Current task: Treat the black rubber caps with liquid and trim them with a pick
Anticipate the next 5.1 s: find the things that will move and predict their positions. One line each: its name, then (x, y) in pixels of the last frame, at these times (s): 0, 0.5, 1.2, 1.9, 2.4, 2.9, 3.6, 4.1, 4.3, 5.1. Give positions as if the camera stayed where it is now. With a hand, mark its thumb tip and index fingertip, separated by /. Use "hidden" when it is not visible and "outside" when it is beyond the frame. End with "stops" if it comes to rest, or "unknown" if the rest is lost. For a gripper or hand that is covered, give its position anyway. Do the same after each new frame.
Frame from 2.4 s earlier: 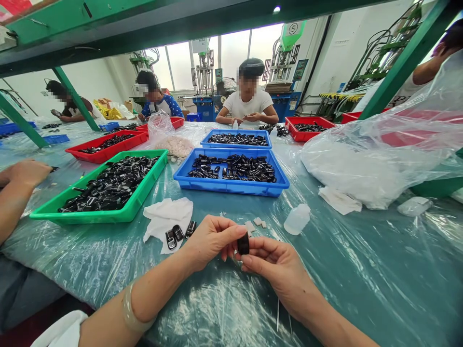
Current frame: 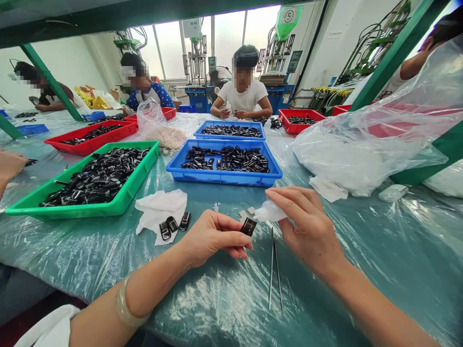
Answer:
translucent squeeze bottle: (271, 212) (269, 216) (270, 219) (271, 220) (271, 222) stops
black rubber cap: (248, 227) (251, 231) (253, 235) (253, 235) (253, 235) (253, 236) (252, 235) (253, 236) (254, 237) (256, 239)
left hand: (253, 239)/(255, 243) (255, 242)/(255, 246) (258, 245)/(257, 252) (257, 245)/(257, 251) (257, 245)/(257, 251) (255, 245)/(257, 250) (255, 246)/(256, 251) (256, 246)/(256, 251) (257, 247)/(255, 252) (260, 250)/(258, 257)
right hand: (281, 207)/(263, 193) (289, 208)/(264, 198) (287, 207)/(263, 202) (288, 208)/(263, 204) stops

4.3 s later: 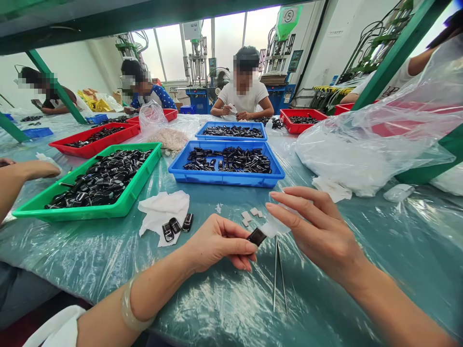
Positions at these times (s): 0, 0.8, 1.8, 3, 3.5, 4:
translucent squeeze bottle: (276, 225) (275, 226) (278, 224) (277, 224) (278, 226) (289, 200)
black rubber cap: (257, 238) (259, 241) (257, 238) (258, 240) (258, 241) (237, 210)
left hand: (260, 248)/(259, 253) (263, 252)/(261, 258) (260, 249)/(260, 253) (261, 251)/(262, 257) (260, 251)/(260, 255) (248, 221)/(246, 218)
right hand: (288, 214)/(269, 209) (284, 214)/(268, 207) (290, 208)/(268, 209) (294, 211)/(267, 209) (293, 211)/(268, 212) (278, 206)/(281, 196)

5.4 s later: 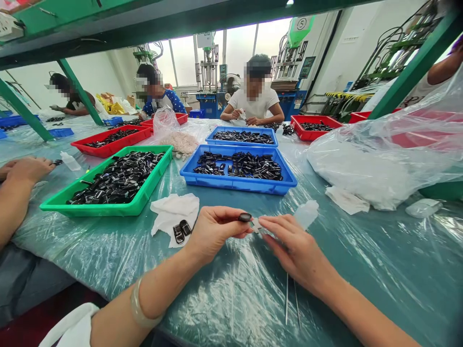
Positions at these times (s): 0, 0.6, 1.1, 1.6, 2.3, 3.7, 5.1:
black rubber cap: (245, 218) (257, 237) (257, 228) (261, 234) (264, 242) (232, 199) (256, 235)
left hand: (253, 221)/(251, 216) (259, 241)/(266, 230) (267, 240)/(268, 239) (273, 246)/(271, 245) (275, 254)/(273, 250) (242, 206)/(241, 205) (264, 240)/(266, 243)
right hand: (268, 232)/(256, 223) (266, 235)/(255, 233) (265, 232)/(262, 240) (276, 232)/(268, 225) (276, 237)/(271, 233) (262, 235)/(253, 216) (265, 219)/(264, 222)

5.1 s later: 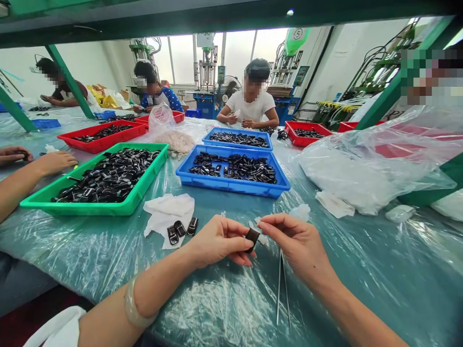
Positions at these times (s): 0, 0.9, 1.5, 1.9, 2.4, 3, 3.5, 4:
right hand: (261, 222)/(259, 225) (262, 234)/(257, 229) (258, 235)/(254, 233) (257, 235)/(253, 232) (256, 235)/(255, 229) (255, 237)/(253, 233) (255, 238)/(251, 236) (259, 236)/(255, 226)

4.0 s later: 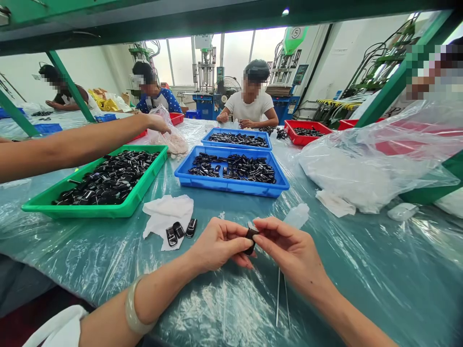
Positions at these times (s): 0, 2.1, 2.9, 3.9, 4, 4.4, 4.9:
black rubber cap: (191, 227) (191, 227) (241, 229) (253, 232) (252, 232) (246, 227) (249, 229)
metal tweezers: (282, 287) (282, 287) (282, 287) (282, 287) (282, 287) (282, 287) (294, 287)
right hand: (256, 237)/(253, 226) (265, 225)/(255, 225) (249, 245)/(243, 232) (246, 245)/(245, 257) (245, 245)/(244, 258) (273, 246)/(286, 265) (292, 266)/(292, 277)

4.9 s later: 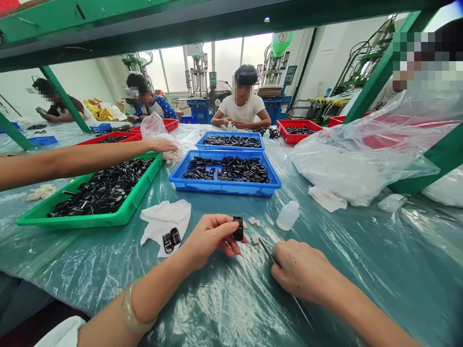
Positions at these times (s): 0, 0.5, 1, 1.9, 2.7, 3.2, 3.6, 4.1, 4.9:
black rubber cap: (238, 228) (243, 239) (249, 248) (250, 255) (248, 255) (247, 252) (248, 250) (245, 245) (250, 246)
metal tweezers: (287, 283) (271, 250) (303, 213) (299, 219) (304, 223) (317, 241) (325, 239) (324, 218) (297, 209)
left hand: (243, 223)/(243, 235) (251, 241)/(252, 246) (253, 252)/(254, 254) (252, 257)/(258, 260) (251, 255)/(258, 260) (249, 251)/(258, 258) (249, 249)/(256, 257) (248, 246)/(256, 252) (254, 244)/(263, 246)
right hand: (285, 263)/(286, 274) (274, 248)/(277, 253) (284, 217)/(282, 212) (280, 220)/(272, 221) (273, 231)/(269, 226) (274, 242)/(265, 232) (278, 237)/(272, 228) (286, 221)/(285, 216) (284, 208)/(279, 207)

